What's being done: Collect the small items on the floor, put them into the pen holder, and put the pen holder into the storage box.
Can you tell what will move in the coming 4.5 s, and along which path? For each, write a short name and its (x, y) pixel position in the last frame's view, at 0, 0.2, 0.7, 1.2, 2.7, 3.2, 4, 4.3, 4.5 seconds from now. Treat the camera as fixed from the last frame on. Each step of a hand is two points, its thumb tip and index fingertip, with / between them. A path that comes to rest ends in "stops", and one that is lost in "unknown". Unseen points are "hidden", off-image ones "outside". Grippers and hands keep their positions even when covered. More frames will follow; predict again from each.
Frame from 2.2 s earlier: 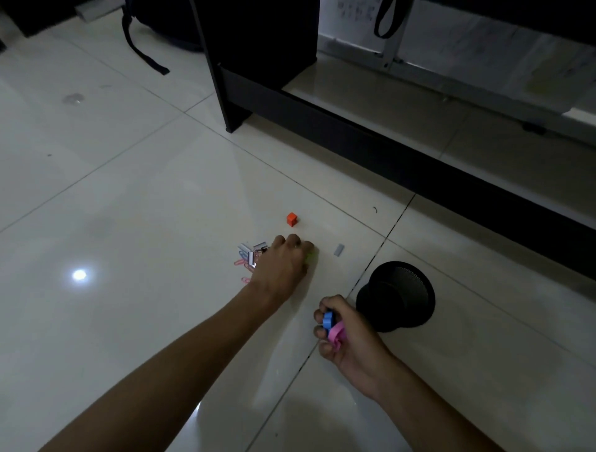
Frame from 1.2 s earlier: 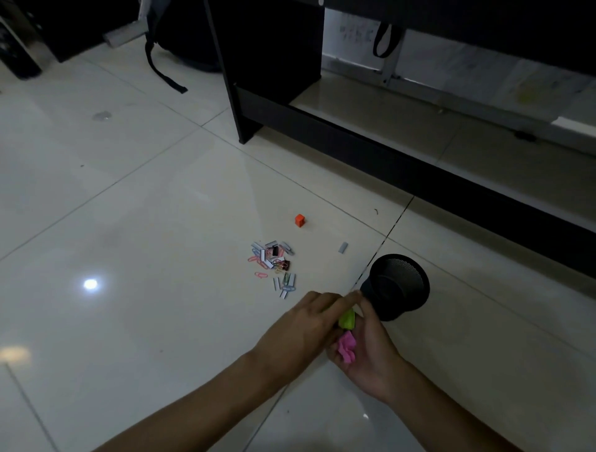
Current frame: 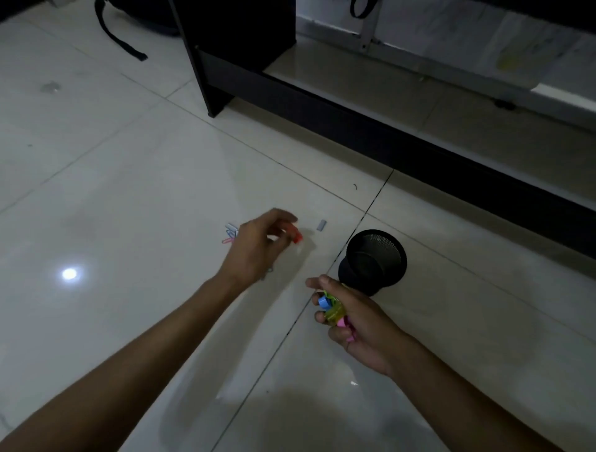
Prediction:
blue and pink plastic pieces: (336, 315) (341, 317) (411, 276) hidden hidden (363, 284) stops
lime green plastic piece: (333, 310) (339, 309) (422, 251) (370, 261) (368, 270) stops
small orange block: (294, 235) (318, 276) (386, 248) (361, 268) hidden hidden hidden hidden hidden
bunch of staples, paper clips and binder clip: (259, 253) (259, 253) (259, 253) (259, 253) (259, 253) (257, 255) (261, 272) (273, 270) (277, 267)
left hand: (289, 232)/(295, 222) (315, 273)/(323, 264) (360, 251)/(360, 231) (352, 258)/(352, 247) (277, 295)/(285, 289) (229, 299)/(225, 269) (226, 294)/(224, 273) (228, 291)/(229, 280) (227, 289)/(229, 278)
right hand: (318, 281)/(303, 287) (323, 275)/(308, 285) (392, 247)/(389, 255) (364, 266)/(365, 258) (289, 295)/(286, 279) (258, 269)/(257, 244) (278, 278)/(264, 271) (283, 278)/(271, 267) (283, 275)/(274, 264)

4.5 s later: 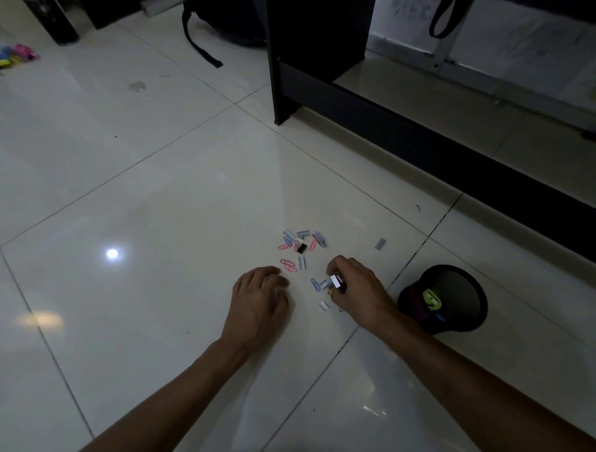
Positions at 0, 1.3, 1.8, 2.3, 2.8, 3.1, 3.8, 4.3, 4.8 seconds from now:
bunch of staples, paper clips and binder clip: (336, 281) (369, 315) (385, 338) (385, 348) (387, 356) (389, 360) (380, 350) (383, 358) (393, 362)
left hand: (281, 295)/(283, 285) (305, 283)/(309, 277) (345, 311)/(342, 295) (323, 311)/(334, 303) (385, 362)/(391, 357) (336, 323)/(339, 288) (314, 297)/(321, 292) (305, 306)/(317, 307) (396, 351)/(408, 343)
right hand: (339, 290)/(331, 278) (367, 282)/(355, 290) (387, 297)/(356, 303) (380, 306)/(359, 315) (371, 318)/(351, 323) (370, 323)/(378, 340) (361, 318)/(370, 337) (364, 325)/(371, 343) (375, 327)/(365, 328)

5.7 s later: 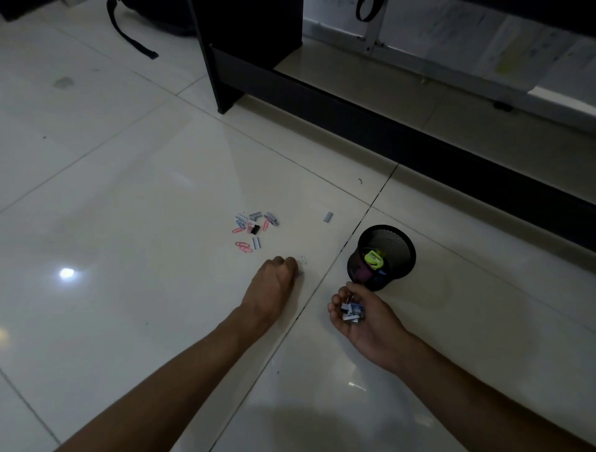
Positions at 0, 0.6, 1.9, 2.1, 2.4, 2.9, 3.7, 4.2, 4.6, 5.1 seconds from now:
bunch of staples, paper clips and binder clip: (352, 311) (347, 319) (397, 319) hidden hidden hidden (367, 268) stops
bunch of pink clips, staples and black binder clip: (254, 229) (254, 229) (254, 229) (254, 229) (254, 229) (254, 229) (254, 229) (254, 229) (249, 230) (258, 257)
left hand: (289, 272)/(291, 271) (308, 282)/(309, 276) (372, 294)/(366, 292) (380, 281)/(376, 274) (372, 285)/(371, 244) (358, 289)/(364, 244) (256, 255)/(262, 247) (219, 234)/(223, 223) (186, 236)/(217, 233) (195, 250)/(229, 251)
right hand: (343, 284)/(343, 296) (335, 294)/(332, 302) (376, 282)/(362, 314) (382, 276)/(376, 305) (404, 246)/(405, 267) (378, 254)/(379, 254) (353, 201)/(348, 204) (315, 217)/(309, 200) (238, 233)/(240, 212) (263, 257)/(259, 251)

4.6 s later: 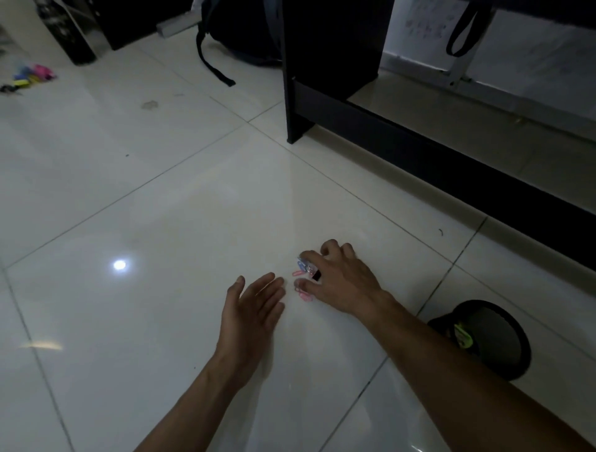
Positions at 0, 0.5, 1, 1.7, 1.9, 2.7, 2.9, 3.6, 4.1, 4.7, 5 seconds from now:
bunch of pink clips, staples and black binder clip: (310, 275) (318, 308) (347, 340) (298, 378) (286, 380) (284, 383) (289, 386) (314, 394) (302, 401) (281, 384) (285, 383)
left hand: (247, 277)/(278, 276) (255, 296)/(289, 299) (277, 317)/(311, 323) (300, 333)/(325, 322) (290, 338)/(311, 332) (289, 340)/(312, 331) (296, 343)/(318, 336) (322, 355)/(338, 356) (313, 363)/(335, 360) (290, 345)/(312, 341) (294, 345)/(316, 341)
right hand: (300, 279)/(303, 254) (324, 310)/(321, 301) (348, 346)/(350, 339) (290, 386)/(282, 372) (338, 320)/(334, 317) (347, 356)/(337, 348) (355, 369)/(350, 370) (311, 396)/(302, 391) (375, 321)/(364, 305) (323, 340)/(319, 334) (335, 352)/(337, 339)

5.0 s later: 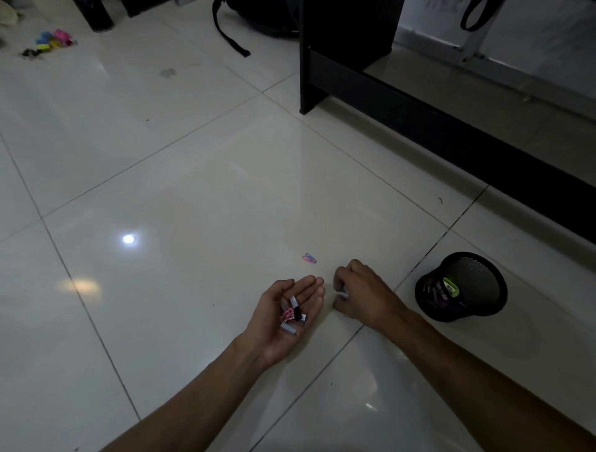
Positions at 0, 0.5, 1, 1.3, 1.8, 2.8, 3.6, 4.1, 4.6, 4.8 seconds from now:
bunch of pink clips, staples and black binder clip: (293, 315) (297, 326) (297, 330) (298, 330) (306, 329) (301, 324) (305, 327) (309, 329) (264, 322) (252, 322)
left hand: (302, 284)/(321, 281) (306, 293)/(327, 292) (307, 295)/(328, 295) (308, 295)/(329, 295) (314, 295)/(339, 295) (313, 289)/(334, 288) (317, 294)/(338, 294) (315, 292)/(333, 299) (273, 289)/(295, 289) (258, 286)/(282, 286)
right hand: (336, 298)/(339, 288) (342, 307)/(342, 302) (352, 308)/(347, 301) (362, 304)/(354, 295) (344, 290)/(336, 284) (365, 328)/(361, 305) (369, 314)/(375, 318) (319, 311)/(315, 303) (310, 259)/(312, 249) (308, 255)/(307, 250)

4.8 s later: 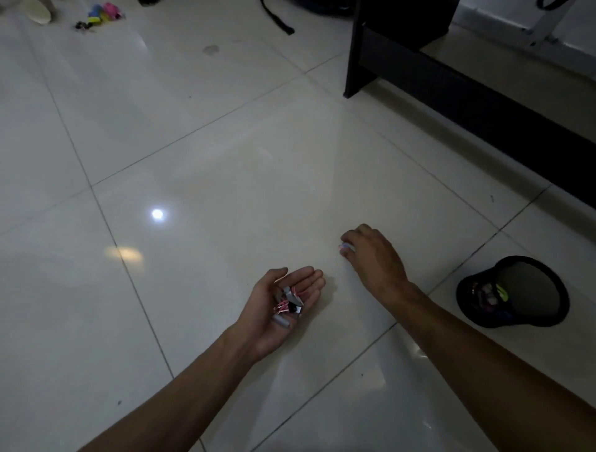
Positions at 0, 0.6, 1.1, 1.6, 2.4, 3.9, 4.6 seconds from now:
black mesh pen holder: (513, 292) (513, 292) (513, 292) (513, 292) (513, 292) (508, 312) (503, 316)
lime green plastic piece: (502, 293) (502, 293) (502, 293) (502, 293) (502, 293) (493, 313) (489, 309)
bunch of pink clips, staples and black binder clip: (289, 306) (302, 301) (345, 317) (364, 321) (386, 309) (515, 277) (502, 323)
pink and blue paper clips: (346, 247) (351, 269) (357, 298) (379, 308) hidden hidden hidden
left hand: (296, 271)/(321, 274) (307, 266)/(333, 268) (355, 279)/(376, 289) (373, 277)/(395, 293) (398, 270)/(395, 281) (504, 241)/(553, 259) (525, 249)/(564, 281)
right hand: (345, 245)/(344, 240) (367, 270)/(367, 273) (357, 293)/(352, 290) (379, 292)/(366, 287) outside (481, 331)/(535, 284) (478, 332)/(535, 283)

